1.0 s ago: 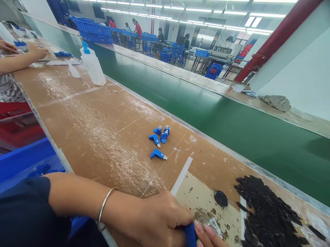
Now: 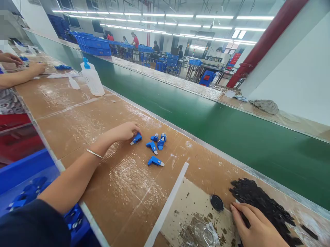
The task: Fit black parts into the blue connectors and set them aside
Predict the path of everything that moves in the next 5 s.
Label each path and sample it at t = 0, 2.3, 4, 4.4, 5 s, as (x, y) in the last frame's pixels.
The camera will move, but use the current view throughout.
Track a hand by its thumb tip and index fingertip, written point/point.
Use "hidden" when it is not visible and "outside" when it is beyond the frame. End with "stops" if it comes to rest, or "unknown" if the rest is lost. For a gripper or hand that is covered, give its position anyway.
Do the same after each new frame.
blue connector with white tip: (155, 161) (173, 178) (220, 225) (219, 224) (214, 219)
small flat black part: (244, 219) (242, 237) hidden (228, 236) hidden
left hand: (134, 132)/(140, 135) (182, 170)/(186, 170) (228, 227)/(224, 208) (227, 226)/(223, 207) (222, 213)/(219, 203)
right hand: (242, 217)/(229, 206) (245, 242)/(253, 239) unknown

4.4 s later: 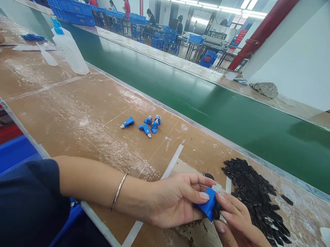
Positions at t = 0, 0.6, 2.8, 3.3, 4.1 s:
blue connector with white tip: (209, 202) (204, 197) hidden (122, 118) (122, 118)
blue connector with white tip: (145, 130) (145, 130) (145, 130) (146, 132) (157, 155)
left hand: (217, 203)/(214, 184) (213, 190)/(210, 181) (129, 124)/(132, 122) (138, 130)/(148, 130) (155, 154)/(161, 155)
right hand: (217, 218)/(222, 213) (201, 217)/(213, 203) (229, 195)/(224, 186) (234, 193)/(230, 185) (226, 191)/(220, 183)

